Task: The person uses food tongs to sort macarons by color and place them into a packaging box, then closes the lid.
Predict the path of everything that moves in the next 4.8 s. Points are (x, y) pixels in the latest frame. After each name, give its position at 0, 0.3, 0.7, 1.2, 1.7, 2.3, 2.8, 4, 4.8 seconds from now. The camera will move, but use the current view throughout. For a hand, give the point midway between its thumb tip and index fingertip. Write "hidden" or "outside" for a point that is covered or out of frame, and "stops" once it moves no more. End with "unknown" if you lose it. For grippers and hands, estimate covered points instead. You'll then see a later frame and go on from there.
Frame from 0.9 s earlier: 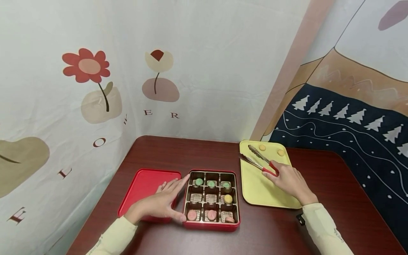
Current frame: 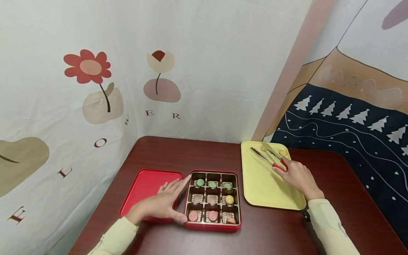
metal tongs with red handles: (275, 161) (277, 162) (278, 162) (278, 162) (278, 161) (278, 164) (276, 166) (257, 171) (237, 184)
yellow macaron: (263, 148) (263, 148) (263, 148) (263, 148) (264, 148) (264, 151) (260, 152) (237, 159) (214, 174)
right hand: (272, 163) (274, 163) (276, 164) (275, 164) (274, 164) (273, 168) (271, 169) (253, 180) (231, 186)

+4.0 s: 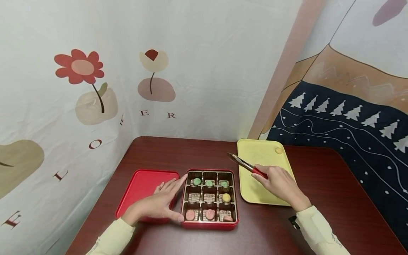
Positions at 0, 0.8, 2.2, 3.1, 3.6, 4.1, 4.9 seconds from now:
metal tongs with red handles: (253, 169) (233, 182) (219, 199) (225, 195) (250, 176) (260, 174) (274, 167)
yellow macaron: (233, 157) (210, 173) (196, 192) (195, 197) stops
right hand: (249, 178) (228, 185) (214, 199) (220, 196) (244, 180) (255, 177) (270, 170)

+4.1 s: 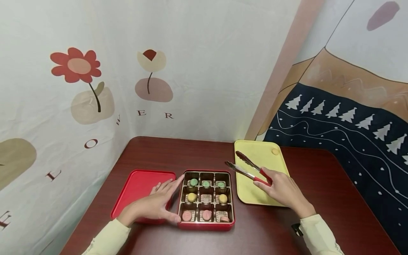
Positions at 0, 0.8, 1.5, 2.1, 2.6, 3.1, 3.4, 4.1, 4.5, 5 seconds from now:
metal tongs with red handles: (257, 174) (271, 168) (281, 166) (283, 166) (283, 166) (283, 166) (283, 167) (286, 168) (277, 169) (261, 172)
yellow macaron: (275, 151) (275, 151) (275, 151) (275, 151) (275, 151) (275, 151) (275, 152) (275, 153) (264, 153) (244, 155)
right hand: (252, 177) (267, 171) (276, 169) (281, 171) (280, 173) (280, 173) (280, 173) (282, 172) (272, 171) (256, 178)

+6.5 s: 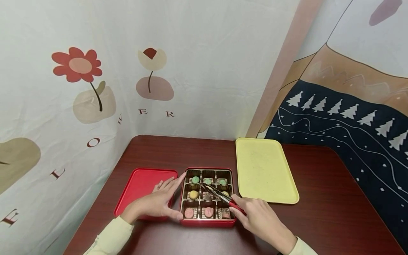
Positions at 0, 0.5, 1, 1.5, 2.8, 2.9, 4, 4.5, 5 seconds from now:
metal tongs with red handles: (229, 202) (231, 204) (231, 207) (232, 205) (308, 200) (310, 201) (321, 206) stops
right hand: (225, 205) (225, 207) (224, 210) (229, 208) (304, 204) (307, 204) (321, 211) (318, 210) (291, 183)

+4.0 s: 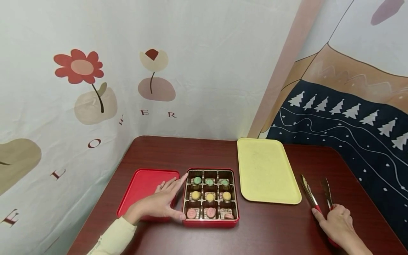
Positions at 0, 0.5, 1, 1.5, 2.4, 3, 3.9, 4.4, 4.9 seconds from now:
red square lid: (149, 192) (149, 192) (149, 192) (149, 192) (149, 192) (150, 194) (155, 183) (178, 168) (199, 159)
left hand: (181, 195) (180, 195) (176, 198) (158, 201) (123, 210) (115, 214) (119, 205) (145, 190) (164, 173)
right hand: (323, 211) (320, 210) (293, 184) (226, 167) (164, 171) (165, 174) (176, 163) (197, 149) (220, 143)

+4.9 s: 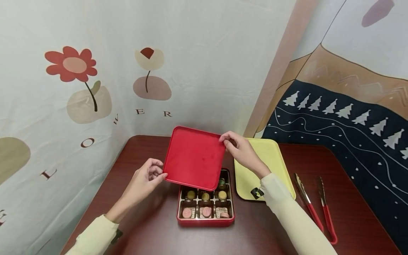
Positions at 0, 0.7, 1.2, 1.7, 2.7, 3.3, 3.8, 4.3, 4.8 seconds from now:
red square lid: (195, 158) (205, 158) (207, 171) (204, 179) (204, 192) stops
red tin box with compartments: (206, 198) (206, 198) (206, 198) (206, 198) (206, 198) (204, 223) (203, 220) (203, 219) (202, 223)
left hand: (159, 173) (169, 167) (173, 162) (179, 170) (179, 182) (172, 217) (174, 214) (172, 207) (172, 208)
right hand: (216, 142) (231, 154) (232, 180) (222, 202) (223, 215) (225, 216) (226, 216) (225, 206) (224, 212)

